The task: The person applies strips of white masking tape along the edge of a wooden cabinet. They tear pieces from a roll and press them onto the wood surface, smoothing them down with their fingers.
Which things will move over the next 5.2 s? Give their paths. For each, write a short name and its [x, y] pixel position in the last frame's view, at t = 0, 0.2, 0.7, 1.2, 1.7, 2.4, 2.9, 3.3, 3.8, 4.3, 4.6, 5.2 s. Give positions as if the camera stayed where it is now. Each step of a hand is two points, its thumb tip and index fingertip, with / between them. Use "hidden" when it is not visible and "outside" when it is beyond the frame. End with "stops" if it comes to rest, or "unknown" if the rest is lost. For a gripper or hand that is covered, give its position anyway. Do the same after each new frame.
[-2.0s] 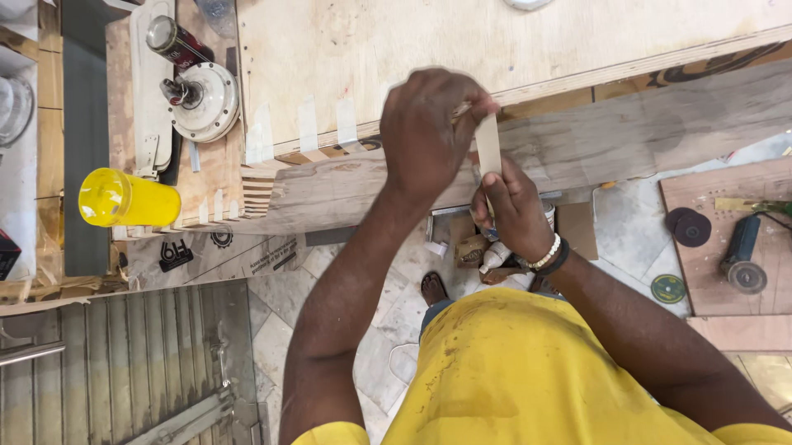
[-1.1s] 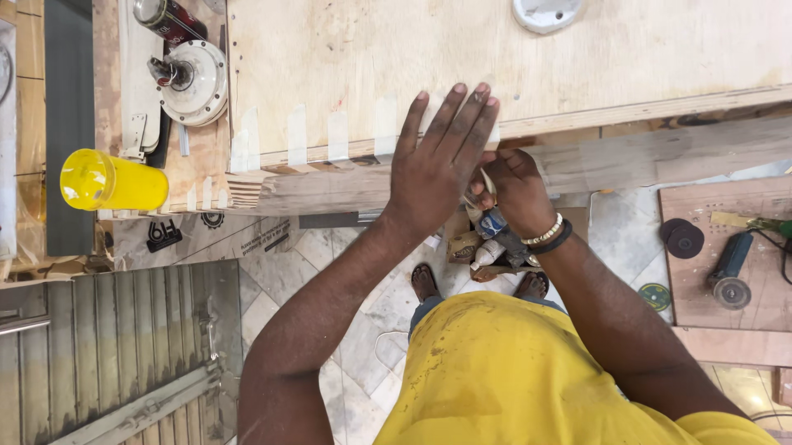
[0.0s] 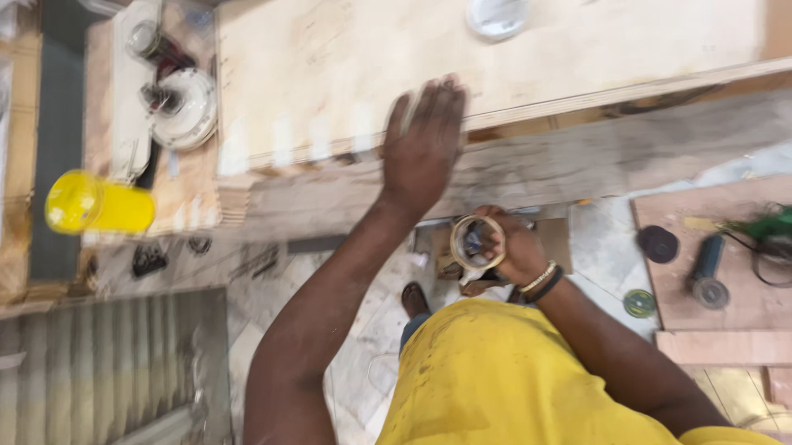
roll of masking tape: [478, 242] [497, 254] [520, 265] [520, 267] [522, 268] [549, 216] [576, 177] [579, 176] [579, 167] [606, 158] [629, 164] [582, 222]
left hand: [455, 130]/[460, 87] [488, 165]/[493, 119] [449, 151]/[450, 145] [456, 133]/[461, 128] [439, 123]/[441, 124] [438, 149]/[440, 144] [452, 145]/[453, 142] [502, 138]/[508, 140] [504, 140]/[510, 145] [521, 149]/[520, 134] [527, 150]/[528, 134] [588, 240]/[575, 192]
right hand: [493, 215]/[481, 216] [521, 223]/[506, 226] [545, 239]/[528, 240] [546, 241]/[530, 242] [548, 243]/[533, 243] [579, 189]/[565, 171] [602, 135]/[579, 127] [589, 132]/[580, 132] [585, 131]/[580, 134] [644, 121]/[634, 121] [686, 126]/[661, 111] [559, 242]/[598, 173]

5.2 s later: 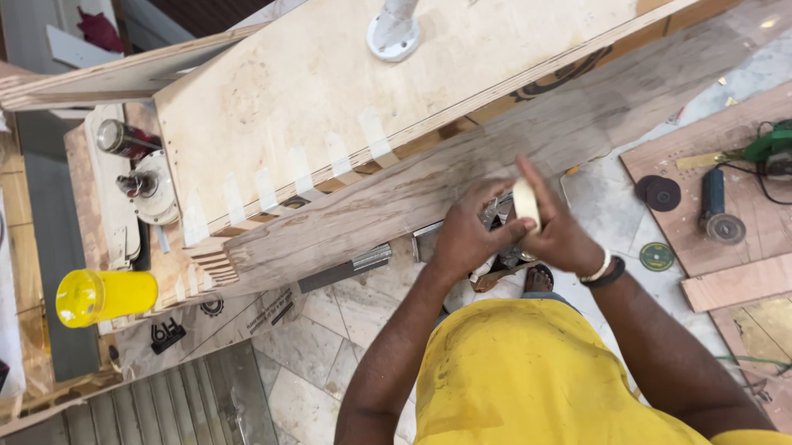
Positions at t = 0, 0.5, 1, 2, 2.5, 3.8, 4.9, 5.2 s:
roll of masking tape: [523, 206] [485, 238] [485, 253] [453, 216] [435, 175] [441, 202] [538, 232] [584, 221]
left hand: [529, 223]/[508, 180] [484, 231]/[477, 212] [476, 228]/[474, 226] [419, 100]/[401, 101] [420, 106]/[408, 82] [429, 120]/[421, 86] [558, 242]/[544, 201] [470, 248]/[480, 261]
right hand: [513, 229]/[525, 157] [490, 265]/[480, 192] [486, 270]/[474, 200] [449, 194]/[430, 189] [438, 156]/[427, 165] [450, 160]/[436, 160] [558, 202]/[533, 195] [581, 208]/[565, 195]

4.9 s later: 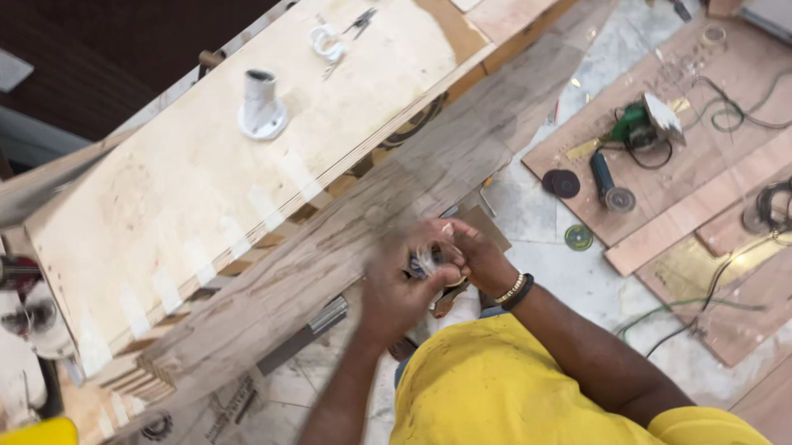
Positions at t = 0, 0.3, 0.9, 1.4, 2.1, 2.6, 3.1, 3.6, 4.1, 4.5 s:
roll of masking tape: [443, 262] [475, 243] [445, 269] [480, 198] [405, 248] [306, 279] [382, 300] [330, 295] [358, 328] [371, 299]
left hand: [448, 272]/[428, 237] [394, 291]/[407, 301] [369, 291]/[377, 288] [303, 306]/[310, 304] [257, 281]/[284, 273] [261, 286]/[275, 283] [307, 292]/[318, 286] [307, 294]/[319, 287] [227, 303]/[246, 294] [178, 340]/[196, 307]
right hand: [450, 230]/[430, 229] [468, 233]/[454, 223] [437, 268]/[425, 262] [479, 198]/[484, 193] [398, 243]/[392, 234] [304, 260]/[305, 276] [382, 272]/[375, 255] [326, 269]/[327, 281] [345, 307]/[352, 322] [358, 280]/[362, 293]

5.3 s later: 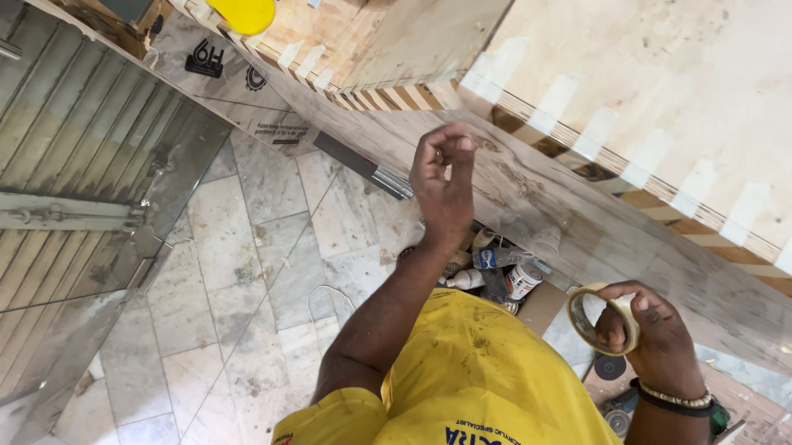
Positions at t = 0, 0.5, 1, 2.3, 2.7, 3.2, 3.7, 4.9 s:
roll of masking tape: [603, 319] [552, 314] [621, 328] [713, 289] [692, 294] [676, 289] [660, 285] [719, 341]
left hand: [472, 141]/[464, 124] [506, 201]/[491, 172] [561, 304]/[561, 299] outside outside outside outside [788, 383]/outside
right hand: [642, 297]/[604, 296] [574, 295]/[548, 295] [597, 338]/[640, 289] [753, 279]/[716, 268] [716, 268]/[707, 265] [704, 270]/[679, 266] [694, 264]/[695, 274] [772, 356]/[727, 289]

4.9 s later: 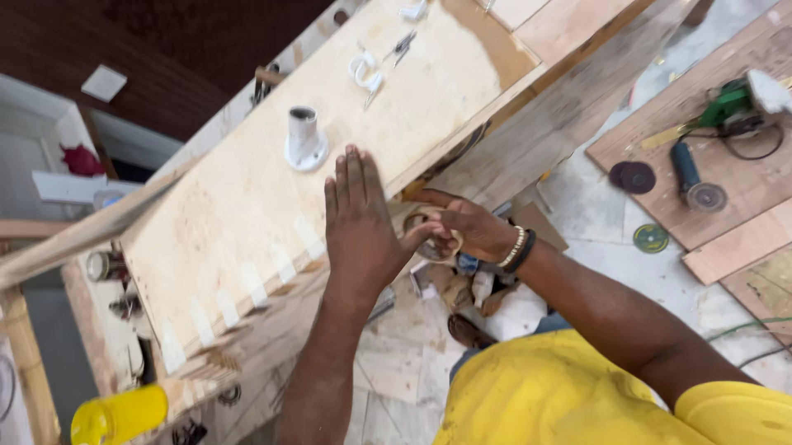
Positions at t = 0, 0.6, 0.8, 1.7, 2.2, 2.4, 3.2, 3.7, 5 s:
roll of masking tape: [432, 232] [495, 284] [501, 289] [495, 265] [462, 227] [450, 213] hidden hidden [444, 190]
left hand: [442, 231]/[366, 155] [486, 243]/[473, 223] [452, 234]/[460, 217] [501, 273]/[482, 244] [456, 230]/[453, 229] [417, 167]/[411, 166] [448, 163]/[427, 148] [412, 172]/[398, 136] [433, 159]/[403, 110]
right hand: [438, 217]/[409, 201] [496, 301]/[470, 266] [511, 309]/[476, 279] [503, 294]/[489, 227] [472, 249]/[464, 197] [448, 215]/[439, 180] [430, 178]/[424, 181] [440, 194]/[436, 203] [436, 162]/[427, 168]

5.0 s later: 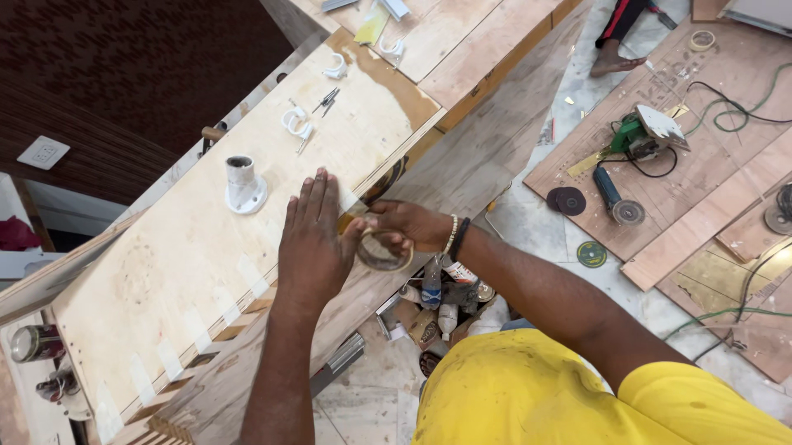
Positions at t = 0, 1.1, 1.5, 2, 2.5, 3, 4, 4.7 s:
roll of masking tape: [384, 245] [478, 280] [478, 286] [472, 289] [466, 293] [466, 292] [464, 284] [455, 286]
left hand: [363, 220]/[330, 178] [329, 250]/[347, 230] [308, 271]/[326, 249] [305, 285]/[314, 266] [328, 292]/[309, 267] [305, 308]/[298, 285] [422, 293]/[423, 295] [432, 292]/[460, 300]
right hand: [371, 220]/[365, 226] [480, 258]/[458, 252] [478, 264]/[456, 260] [471, 269]/[450, 264] [463, 272]/[443, 269] [462, 273]/[444, 269] [454, 275]/[441, 263] [439, 290]/[437, 281]

